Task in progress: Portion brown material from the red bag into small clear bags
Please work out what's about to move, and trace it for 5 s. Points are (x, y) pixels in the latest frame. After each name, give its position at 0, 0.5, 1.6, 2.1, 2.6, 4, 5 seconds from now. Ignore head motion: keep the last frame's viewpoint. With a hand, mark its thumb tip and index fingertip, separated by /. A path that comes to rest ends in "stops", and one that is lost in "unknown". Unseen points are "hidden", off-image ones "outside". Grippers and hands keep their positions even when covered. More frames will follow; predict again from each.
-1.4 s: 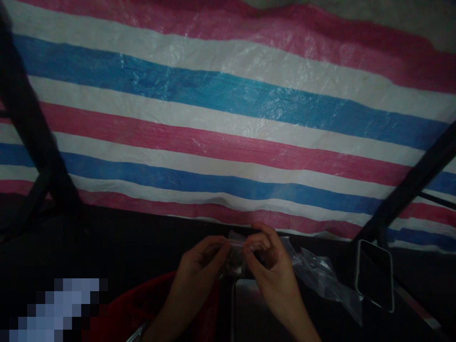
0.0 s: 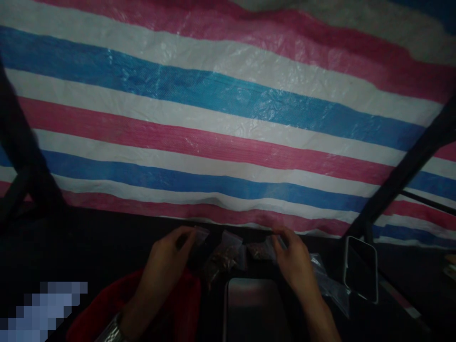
small clear zip bag of brown material: (195, 241) (212, 255) hidden (202, 259) stops
small clear zip bag: hidden hidden (228, 263) (147, 222) (119, 341) (114, 324) (139, 314)
left hand: (198, 231)/(200, 232) (206, 252)/(216, 253) (232, 280)/(236, 253) (151, 219)/(152, 199) outside/(119, 327) (106, 336)/(121, 291) (144, 322)/(159, 272)
right hand: (275, 232)/(271, 227) (283, 249)/(279, 240) (235, 258)/(232, 227) (205, 285)/(198, 278) (153, 325)/(153, 312) (153, 317)/(133, 297) (183, 303)/(125, 301)

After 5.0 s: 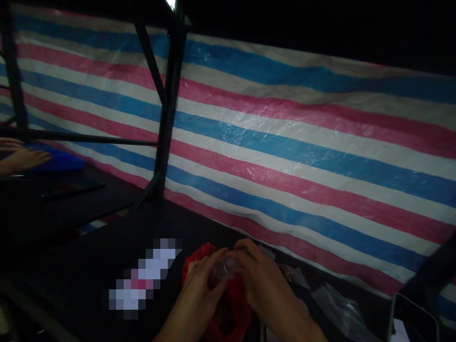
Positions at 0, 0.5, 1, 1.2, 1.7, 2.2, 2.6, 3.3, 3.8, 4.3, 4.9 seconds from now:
small clear zip bag: (219, 271) (180, 292) (208, 318) (208, 316) (202, 313) (190, 298) (230, 275) (219, 271) (225, 272) (180, 286) (186, 291)
small clear scoop cup: (230, 264) (226, 291) (225, 292) (225, 293) (225, 294) (230, 280) (242, 265) (229, 260) (231, 262) (219, 290) hidden
left hand: (225, 275)/(228, 252) (189, 281)/(187, 265) (215, 301)/(215, 301) (213, 298)/(214, 297) (203, 295)/(207, 293) (193, 300)/(200, 276) (225, 280)/(232, 256) (219, 276)/(223, 252) (224, 283)/(226, 256) (187, 275)/(192, 267) (196, 273)/(197, 286)
right hand: (248, 271)/(220, 257) (236, 291)/(216, 285) (248, 303)/(228, 289) (240, 308)/(221, 295) (229, 313)/(213, 296) (234, 289)/(226, 272) (248, 277)/(230, 260) (229, 274)/(217, 256) (239, 277)/(219, 263) (230, 293)/(215, 283) (230, 300)/(214, 280)

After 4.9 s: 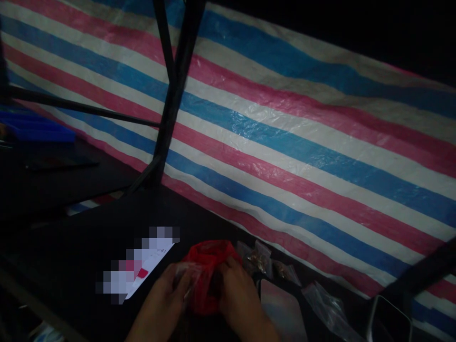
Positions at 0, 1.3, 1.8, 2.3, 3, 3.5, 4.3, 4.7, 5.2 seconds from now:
small clear zip bag: (187, 282) (170, 278) (180, 286) (190, 293) (183, 296) (208, 290) (197, 286) (192, 286) (193, 283)
small clear scoop cup: hidden (206, 271) (218, 283) (217, 284) (216, 286) (238, 268) (223, 289) hidden hidden
left hand: (198, 265)/(197, 278) (182, 260)/(182, 254) unknown
right hand: (228, 293)/(212, 272) (210, 282)/(199, 267) (228, 293)/(213, 279) (216, 300)/(207, 286) (221, 296)/(209, 283) (238, 281)/(229, 260) (229, 293)/(215, 282) (226, 287)/(217, 271) (227, 283)/(221, 266)

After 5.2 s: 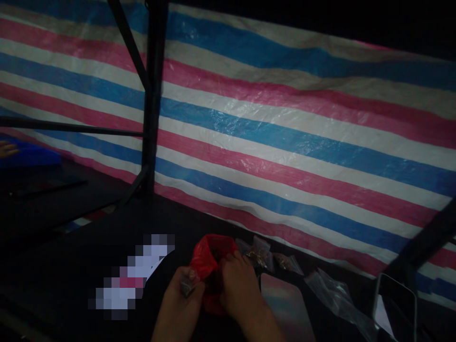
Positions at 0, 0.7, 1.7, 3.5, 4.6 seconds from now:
small clear zip bag: (187, 287) (179, 281) (175, 285) (180, 311) (290, 309)
left hand: (205, 277)/(197, 280) (198, 269)/(192, 275) (195, 272)/(188, 278) (186, 299)/(182, 288) (255, 320)/(263, 290)
right hand: (224, 282)/(218, 266) (219, 281)/(210, 266) (220, 294)/(209, 277) (215, 290)/(205, 272) (299, 286)/(294, 299)

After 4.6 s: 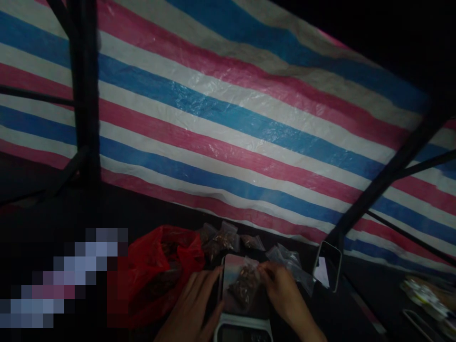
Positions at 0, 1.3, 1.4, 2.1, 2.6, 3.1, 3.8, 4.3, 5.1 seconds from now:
small clear zip bag: (245, 283) (247, 280) (247, 280) (246, 281) (207, 272) (172, 256) (166, 260) (169, 259) (169, 252)
left hand: (214, 299)/(225, 271) (194, 270)/(207, 268) (194, 271)/(207, 269) (191, 271)/(207, 271) (193, 264)/(198, 257) (169, 253)/(146, 248) unknown
right hand: (257, 262)/(253, 274) (284, 272)/(277, 275) (284, 272)/(277, 274) (255, 263)/(252, 265) (213, 251)/(207, 254) (170, 232)/(169, 232) (163, 240)/(156, 234) (166, 241)/(158, 234) (177, 239)/(183, 221)

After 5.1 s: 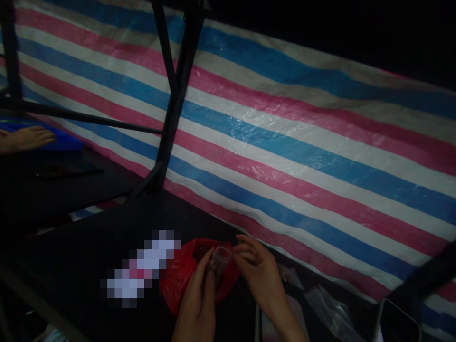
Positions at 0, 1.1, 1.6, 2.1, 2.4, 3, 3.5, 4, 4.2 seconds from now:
small clear zip bag: (219, 264) (291, 325) stops
left hand: (211, 269)/(214, 252) (237, 301)/(243, 287) (240, 288)/(243, 273) (230, 282)/(232, 268) (229, 282)/(231, 268) (228, 287)/(234, 271) stops
right hand: (231, 253)/(232, 237) (302, 315)/(293, 304) unknown

